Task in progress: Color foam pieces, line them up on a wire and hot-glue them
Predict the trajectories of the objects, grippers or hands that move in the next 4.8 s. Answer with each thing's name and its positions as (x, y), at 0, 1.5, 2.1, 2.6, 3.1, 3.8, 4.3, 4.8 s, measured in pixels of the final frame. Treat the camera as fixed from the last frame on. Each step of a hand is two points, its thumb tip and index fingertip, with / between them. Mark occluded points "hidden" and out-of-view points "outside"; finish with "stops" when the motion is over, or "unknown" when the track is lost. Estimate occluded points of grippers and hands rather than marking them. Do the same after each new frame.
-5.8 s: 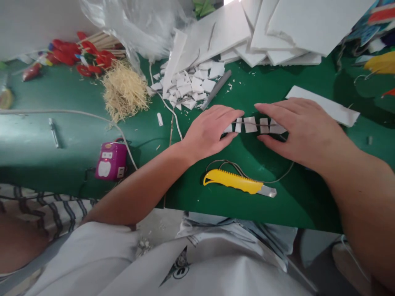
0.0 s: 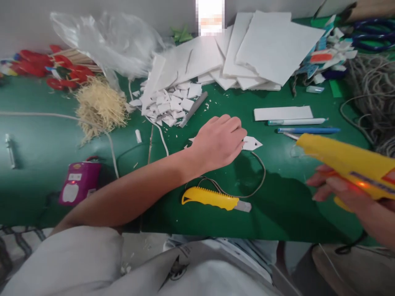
yellow hot glue gun: (355, 167) (308, 164) (308, 163) (310, 161) (314, 159) (326, 157) (317, 155) (309, 161)
left hand: (241, 139)/(237, 140) (238, 139)/(233, 141) (238, 133)/(235, 138) (236, 133)/(235, 139) (249, 148)/(246, 148) (271, 184)/(279, 150) (269, 179)/(277, 163) (238, 137)/(234, 142)
right hand: (326, 183)/(320, 178) (283, 167)/(285, 169) (283, 168)/(284, 166) unknown

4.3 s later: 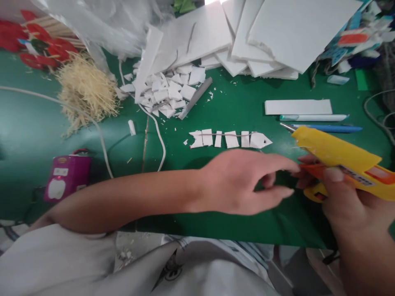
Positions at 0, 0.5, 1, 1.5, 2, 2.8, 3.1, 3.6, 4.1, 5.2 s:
yellow hot glue gun: (347, 161) (330, 166) (325, 165) (327, 167) (323, 165) (315, 164) (313, 164) (312, 164) (314, 164) (315, 164)
left hand: (282, 185)/(292, 166) (246, 134)/(240, 138) (243, 128)/(237, 135) (248, 136)/(240, 140) (243, 131)/(240, 136) (242, 129)/(238, 136) (244, 129)/(239, 136) (245, 130)/(239, 136) stops
right hand: (312, 164)/(301, 164) (303, 172)/(297, 168) (301, 169)/(293, 171) (298, 170)/(291, 166) (293, 170)/(291, 166) (288, 170)/(287, 174) (291, 171)/(292, 174) (291, 169)/(297, 179) (288, 171)/(291, 170) (294, 173)/(293, 173)

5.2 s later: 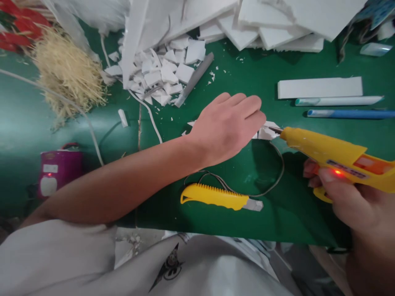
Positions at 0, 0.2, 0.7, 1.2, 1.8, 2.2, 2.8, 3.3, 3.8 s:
left hand: (253, 119)/(248, 129) (251, 119)/(248, 131) (259, 118)/(251, 134) (268, 118)/(251, 134) (263, 134)/(265, 119) (262, 134)/(261, 128) (263, 133)/(262, 123) (263, 129)/(257, 132) (259, 129)/(258, 129)
right hand: (314, 169)/(308, 168) (312, 165)/(308, 166) (313, 163)/(312, 166) (307, 163)/(307, 168) (309, 160)/(307, 167) (304, 160)/(306, 169) (307, 163)/(301, 168) (311, 164)/(305, 168) (311, 164)/(305, 166)

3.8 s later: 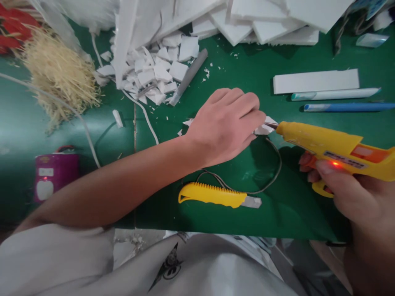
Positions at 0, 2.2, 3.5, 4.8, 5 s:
yellow hot glue gun: (339, 150) (364, 145) (341, 151) (324, 152) (324, 152)
left hand: (256, 125)/(255, 126) (249, 133)/(274, 104) (224, 83)/(226, 91) (237, 132)/(261, 111) (238, 130)/(260, 108)
right hand: (308, 159)/(303, 161) (337, 161)/(324, 158) (313, 160)/(301, 163) (293, 156)/(292, 164) (291, 160)/(286, 164)

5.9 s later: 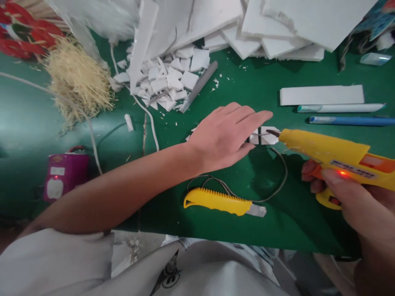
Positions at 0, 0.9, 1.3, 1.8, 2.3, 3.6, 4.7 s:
yellow hot glue gun: (347, 160) (328, 163) (328, 163) (327, 163) hidden (323, 162) (328, 162)
left hand: (248, 141)/(267, 118) (245, 128)/(243, 133) (249, 129)/(244, 133) (249, 128)/(243, 134) (249, 126)/(243, 134) (248, 122)/(244, 132) (249, 128)/(244, 134)
right hand: (320, 170)/(312, 174) (304, 172)/(295, 171) (307, 171)/(299, 172) (300, 170)/(297, 170) unknown

